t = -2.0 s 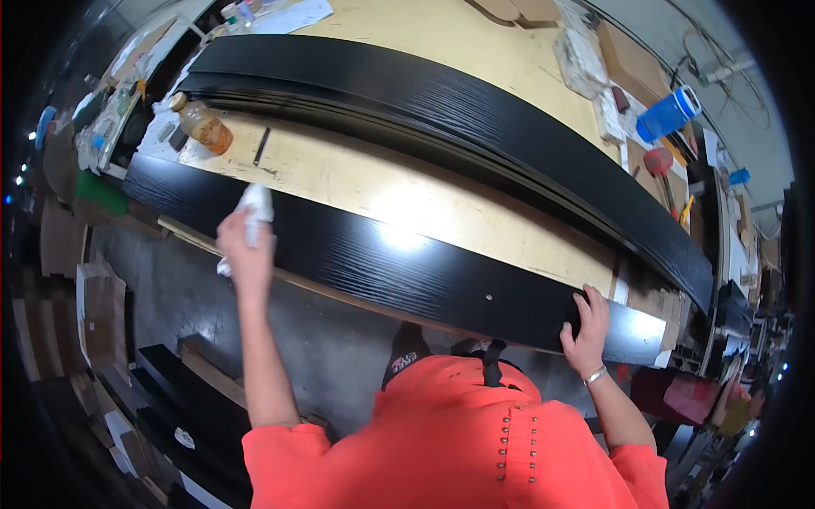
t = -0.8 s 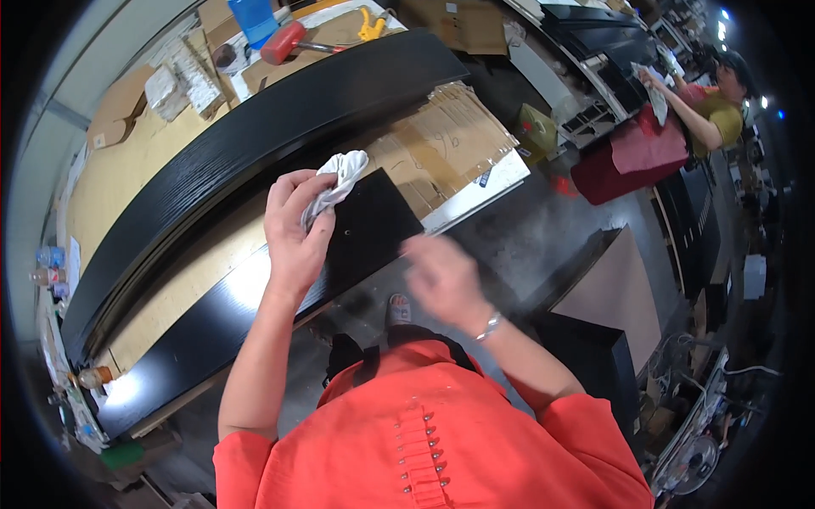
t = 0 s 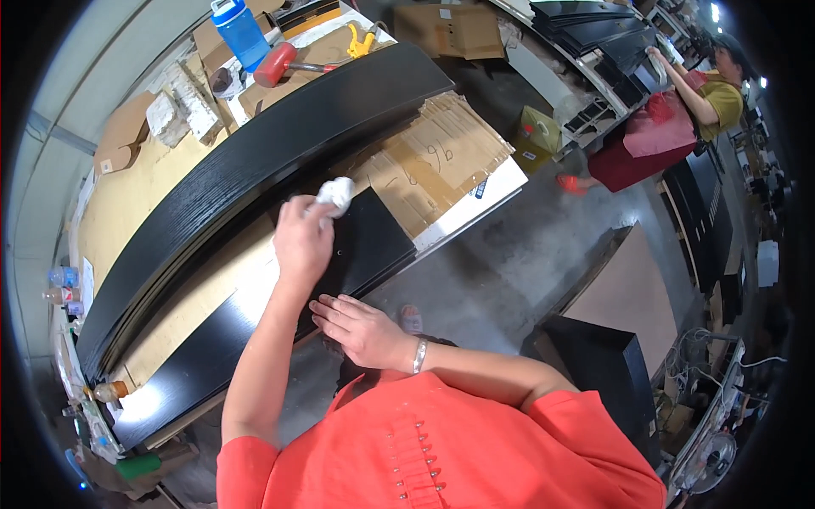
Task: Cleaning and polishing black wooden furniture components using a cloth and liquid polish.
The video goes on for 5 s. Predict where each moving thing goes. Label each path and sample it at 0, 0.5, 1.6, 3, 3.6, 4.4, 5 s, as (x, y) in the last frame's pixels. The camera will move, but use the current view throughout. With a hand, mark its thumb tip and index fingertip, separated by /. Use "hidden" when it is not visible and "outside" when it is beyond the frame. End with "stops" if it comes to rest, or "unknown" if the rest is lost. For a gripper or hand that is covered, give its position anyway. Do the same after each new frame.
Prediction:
white cloth: (332, 196) (326, 210) (417, 245) (188, 396) (313, 290) (308, 298) (326, 233)
left hand: (330, 220)/(332, 208) (344, 217)/(337, 206) (422, 255)/(423, 244) (170, 384)/(165, 376) (227, 313)/(217, 304) stops

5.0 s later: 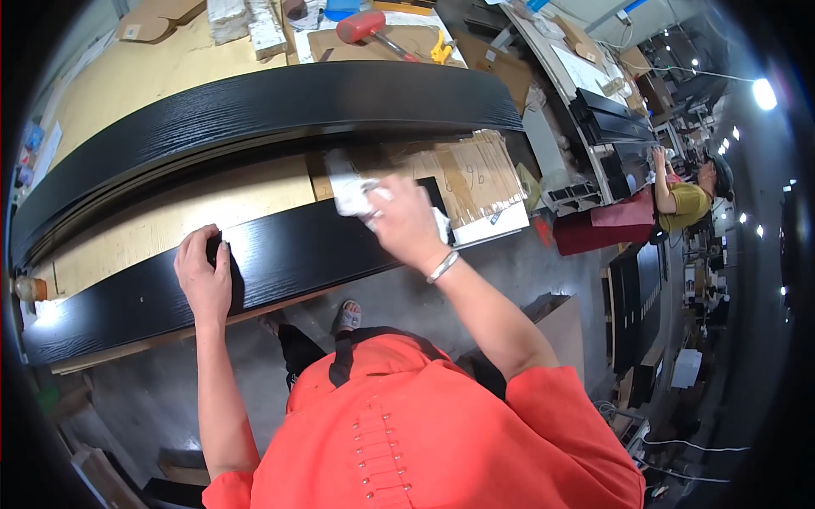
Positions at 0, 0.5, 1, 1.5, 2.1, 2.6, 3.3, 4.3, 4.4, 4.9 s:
white cloth: (369, 200) (290, 233) (128, 309) (74, 360) (61, 374) (58, 351) (60, 353) (43, 352) hidden hidden
plastic bottle of amber polish: (31, 289) (31, 289) (31, 289) (31, 289) (24, 285) (47, 323) (34, 299) (31, 274) stops
left hand: (221, 245)/(214, 231) (239, 263)/(233, 250) (112, 321)/(114, 319) (65, 361)/(65, 357) (55, 379)/(56, 359) (48, 348)/(47, 335) (52, 350)/(48, 336) (55, 346)/(45, 335) (44, 355)/(37, 350) unknown
right hand: (387, 207)/(386, 188) (304, 202)/(285, 198) (121, 258)/(127, 260) (48, 288)/(45, 262) unknown

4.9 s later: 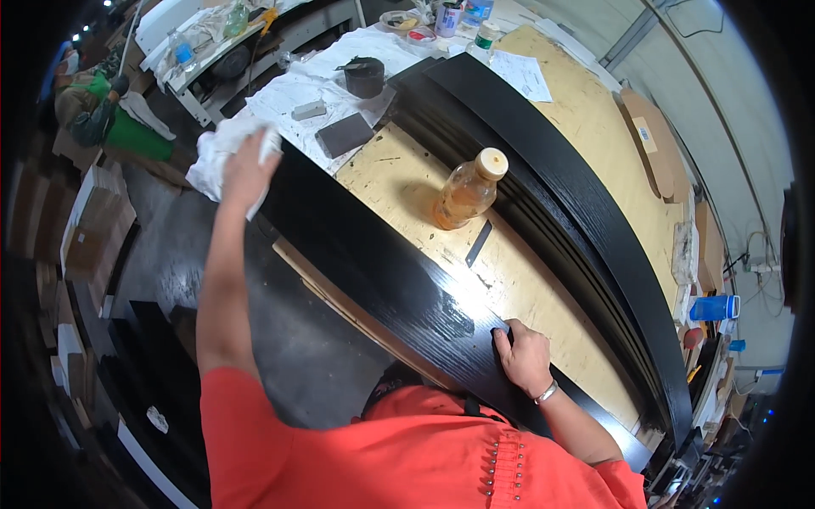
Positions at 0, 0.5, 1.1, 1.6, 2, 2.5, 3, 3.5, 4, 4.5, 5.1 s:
white cloth: (229, 159) (225, 146) (286, 192) (236, 179) (469, 350) (453, 319) (576, 408) (592, 424) (620, 435) (624, 438) (653, 467)
left hand: (284, 160)/(272, 133) (274, 150)/(262, 124) (318, 233)/(314, 203) (272, 201)/(264, 178) (467, 396)/(473, 380) (475, 368)/(490, 326) (571, 446)/(598, 418) (581, 456)/(605, 443) (603, 408)/(601, 399) stops
right hand: (497, 333)/(508, 331) (494, 336)/(506, 333) (498, 330)/(509, 331) (491, 328)/(507, 335) (512, 311)/(505, 326) (562, 333)/(544, 332) (622, 440)/(626, 433) (629, 468)/(633, 463) (608, 449)/(619, 437) (614, 456)/(623, 443) (641, 462)/(650, 455)

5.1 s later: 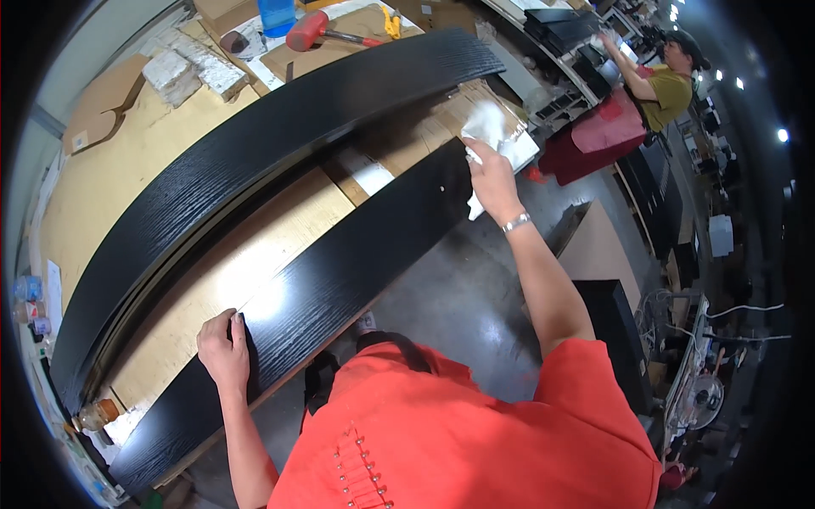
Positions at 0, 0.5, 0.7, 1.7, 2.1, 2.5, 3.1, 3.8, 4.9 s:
white cloth: (484, 140) (458, 158) (414, 174) (454, 163) (393, 221) (514, 199) (320, 326) stops
left hand: (234, 317)/(230, 313) (234, 318)/(230, 314) (235, 318)/(231, 315) (235, 320)/(230, 316) (235, 317)/(230, 314) (233, 317)/(224, 306) (275, 324)/(251, 308) (324, 400)/(322, 393) (352, 351)/(352, 349)
right hand: (461, 163)/(454, 142) (426, 199)/(421, 167) (371, 223)/(372, 192) (440, 198)/(430, 173) (415, 265)/(397, 243) (518, 192)/(512, 175) (314, 315)/(272, 267) (297, 268)/(266, 244) (169, 191)/(156, 159)

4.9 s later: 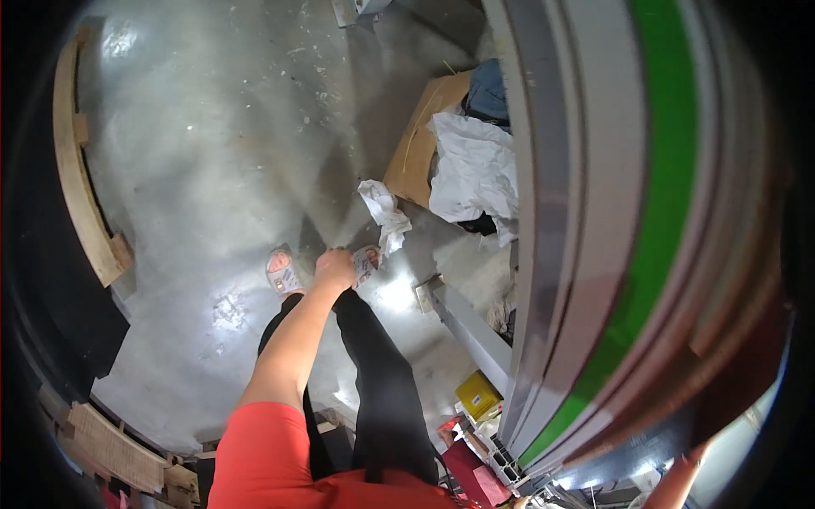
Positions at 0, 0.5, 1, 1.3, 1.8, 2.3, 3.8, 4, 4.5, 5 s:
white cloth: (385, 214) (380, 210) (348, 244) (286, 317) (250, 412) hidden hidden hidden hidden hidden
left hand: (350, 268)/(349, 262) (380, 228)/(385, 221) (368, 290)/(372, 286) (362, 348)/(358, 343) (299, 373)/(315, 374) unknown

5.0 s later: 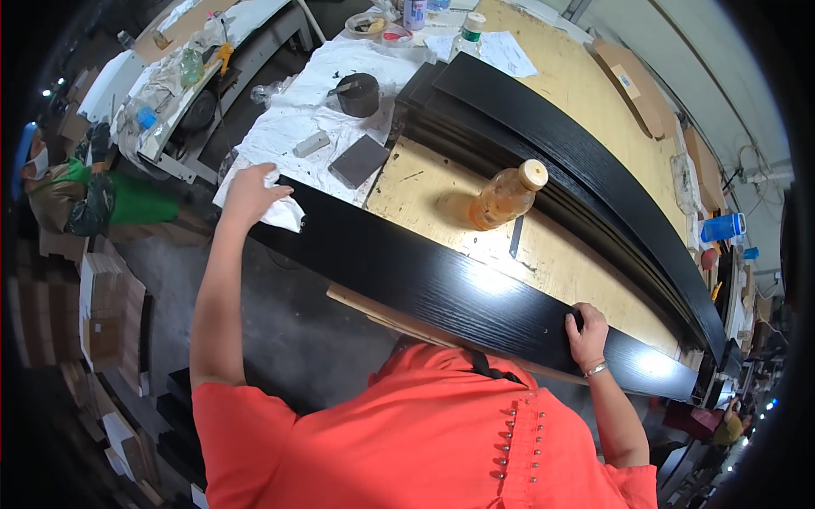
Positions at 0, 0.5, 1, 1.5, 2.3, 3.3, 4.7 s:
white cloth: (264, 200) (268, 197) (268, 220) (267, 219) (330, 230) (255, 223) (251, 249)
left hand: (278, 181)/(267, 164) (284, 187)/(268, 177) (273, 205)/(268, 176) (271, 203)/(268, 175) (341, 248)/(342, 223) (289, 252)/(282, 220) (260, 219)/(247, 203)

